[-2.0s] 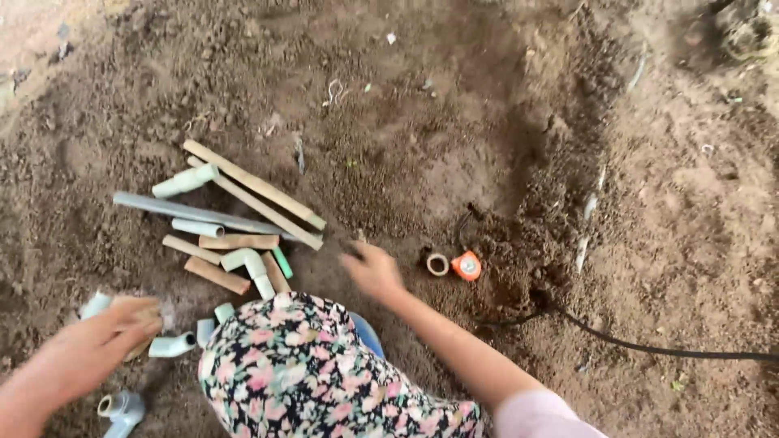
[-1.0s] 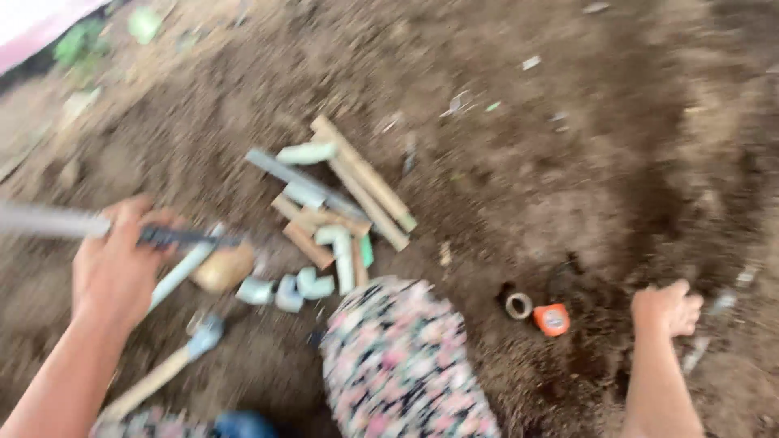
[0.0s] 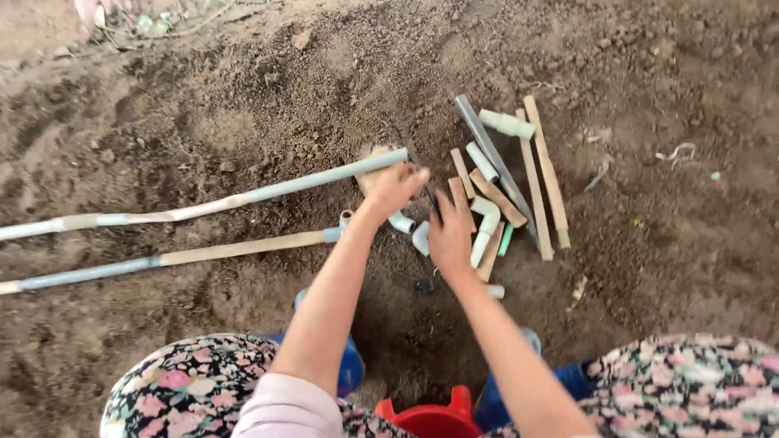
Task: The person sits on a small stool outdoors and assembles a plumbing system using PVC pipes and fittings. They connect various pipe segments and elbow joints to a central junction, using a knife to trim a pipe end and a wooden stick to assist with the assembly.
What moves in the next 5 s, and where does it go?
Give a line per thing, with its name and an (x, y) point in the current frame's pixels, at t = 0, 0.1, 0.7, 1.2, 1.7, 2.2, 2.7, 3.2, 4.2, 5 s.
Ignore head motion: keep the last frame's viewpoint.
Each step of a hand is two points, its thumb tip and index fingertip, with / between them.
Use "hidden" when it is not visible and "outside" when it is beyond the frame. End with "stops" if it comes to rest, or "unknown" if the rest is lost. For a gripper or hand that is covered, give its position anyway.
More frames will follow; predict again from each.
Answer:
hacksaw blade with taped handle: (425, 185) (434, 176) (414, 177) (415, 201) stops
long bent pale blue PVC pipe: (207, 208) (207, 208) (225, 200) (227, 196) (226, 192) (231, 194) (230, 192) (229, 191) (230, 193) (229, 204)
left hand: (425, 171)/(412, 189) (408, 160)/(397, 168) (399, 173)/(397, 157) (402, 163)/(397, 154) (400, 165)/(393, 156) (402, 168)/(395, 157) (403, 167)/(394, 156) (403, 170)/(395, 157) (404, 167)/(394, 157) (406, 171)/(387, 164)
right hand: (436, 206)/(436, 183) (441, 228)/(449, 216) (427, 227)/(434, 218) (433, 241)/(435, 230) (430, 239)/(434, 231) (426, 236)/(430, 229) (431, 236)/(432, 228) (431, 231)/(433, 222) (431, 233)/(430, 225) (426, 235)/(429, 226)

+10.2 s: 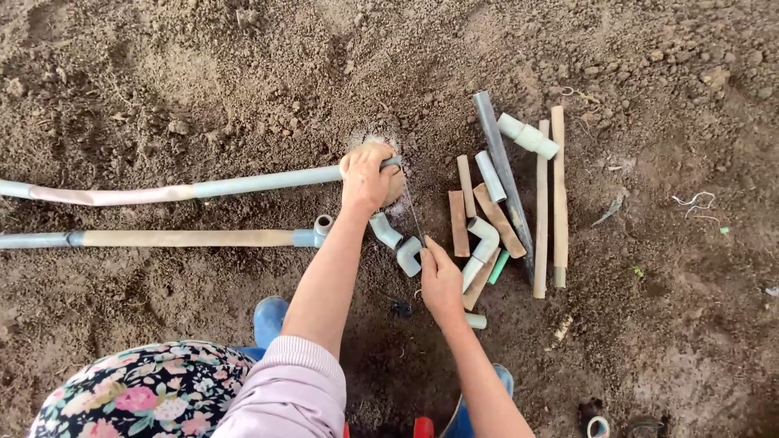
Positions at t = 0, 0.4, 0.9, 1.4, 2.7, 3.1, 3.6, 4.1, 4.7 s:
hacksaw blade with taped handle: (414, 212) (395, 141) (410, 208) (396, 144) (395, 159) (391, 144) (395, 179) (407, 219) (405, 198)
right hand: (425, 250)/(428, 237) (407, 187)/(409, 179) (419, 240)/(421, 227) (407, 187)/(409, 179) (406, 197)/(410, 191) (401, 191)/(405, 184) (405, 218)/(408, 208) (416, 252)/(416, 239) (418, 229)/(418, 219)

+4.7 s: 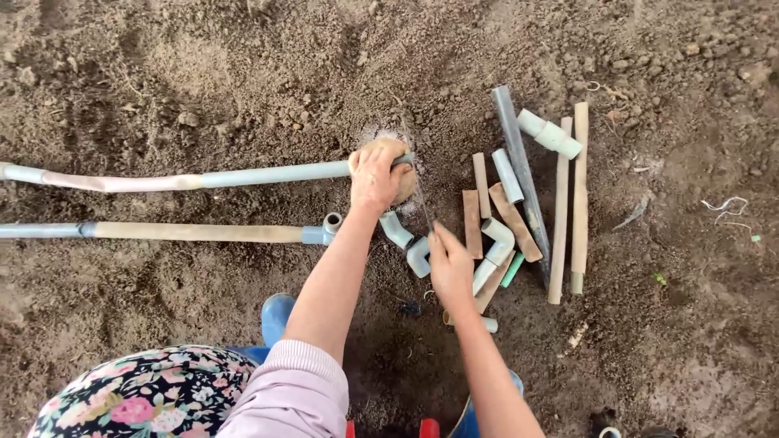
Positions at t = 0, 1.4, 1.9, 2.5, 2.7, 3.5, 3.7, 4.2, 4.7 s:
hacksaw blade with taped handle: (422, 200) (425, 220) (414, 175) (405, 147) (405, 146) (424, 216) (422, 207) (406, 147) (421, 219)
right hand: (436, 234)/(435, 221) (437, 262)/(439, 251) (425, 215)/(429, 207) (414, 191)/(418, 184) (413, 191)/(418, 183) (439, 259)/(439, 246) (437, 245)/(435, 234) (417, 184)/(417, 179) (432, 255)/(433, 244)

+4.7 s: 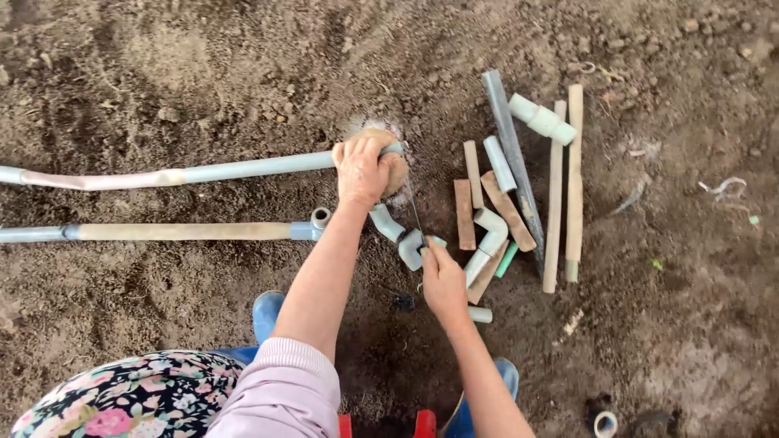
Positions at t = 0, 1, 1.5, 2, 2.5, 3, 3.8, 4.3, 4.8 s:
hacksaw blade with taped handle: (415, 213) (414, 208) (440, 154) (407, 171) (401, 150) (405, 139) (404, 140) (411, 153) (405, 135)
long bent pale blue PVC pipe: (194, 175) (199, 171) (186, 191) (121, 233) (95, 246) (102, 234) (115, 209) stops
left hand: (396, 156)/(389, 143) (398, 150)/(389, 134) (399, 160)/(386, 132) (378, 144)/(376, 119) (378, 151)/(376, 138) (391, 152)/(379, 133) (392, 160)/(382, 144) (370, 137)/(372, 125) (380, 150)/(380, 137)
right hand: (427, 249)/(428, 238) (425, 246)/(429, 234) (470, 261)/(470, 236) (460, 334)/(464, 293) (453, 336)/(454, 293) (458, 326)/(459, 279) (444, 299)/(446, 259) (451, 299)/(450, 260) (441, 277)/(443, 242)

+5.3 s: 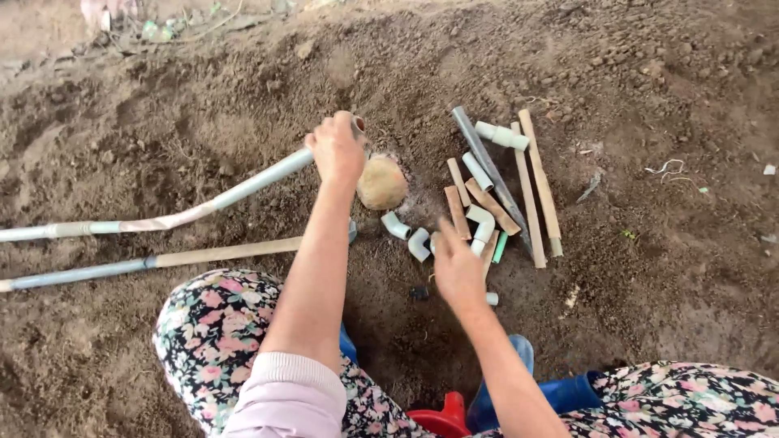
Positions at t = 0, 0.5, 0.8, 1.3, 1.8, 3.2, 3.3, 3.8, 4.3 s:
hacksaw blade with taped handle: (391, 172) (388, 172) (393, 175) (428, 191) (444, 210) stops
long bent pale blue PVC pipe: (197, 212) (197, 210) (207, 208) (210, 215) (194, 236) (256, 181) (253, 185) (243, 202) (264, 190)
thin beige wooden stick: (528, 196) (528, 196) (528, 196) (528, 196) (528, 196) (524, 192) (519, 196) (530, 159) (549, 145)
left hand: (360, 134)/(353, 125) (368, 157)/(361, 142) (372, 155)/(363, 138) (380, 181)/(381, 165) (377, 159)/(366, 143) (379, 183)/(373, 166) (379, 182)/(375, 165) (393, 183)/(387, 165) (394, 172)/(389, 154)
right hand: (433, 237)/(437, 220) (415, 227)/(419, 212) (426, 229)/(427, 217) (456, 227)/(468, 204) (470, 164)/(466, 151) (519, 232)/(532, 230) (511, 239)/(526, 238) (509, 191)/(510, 195) (537, 187)/(535, 191)

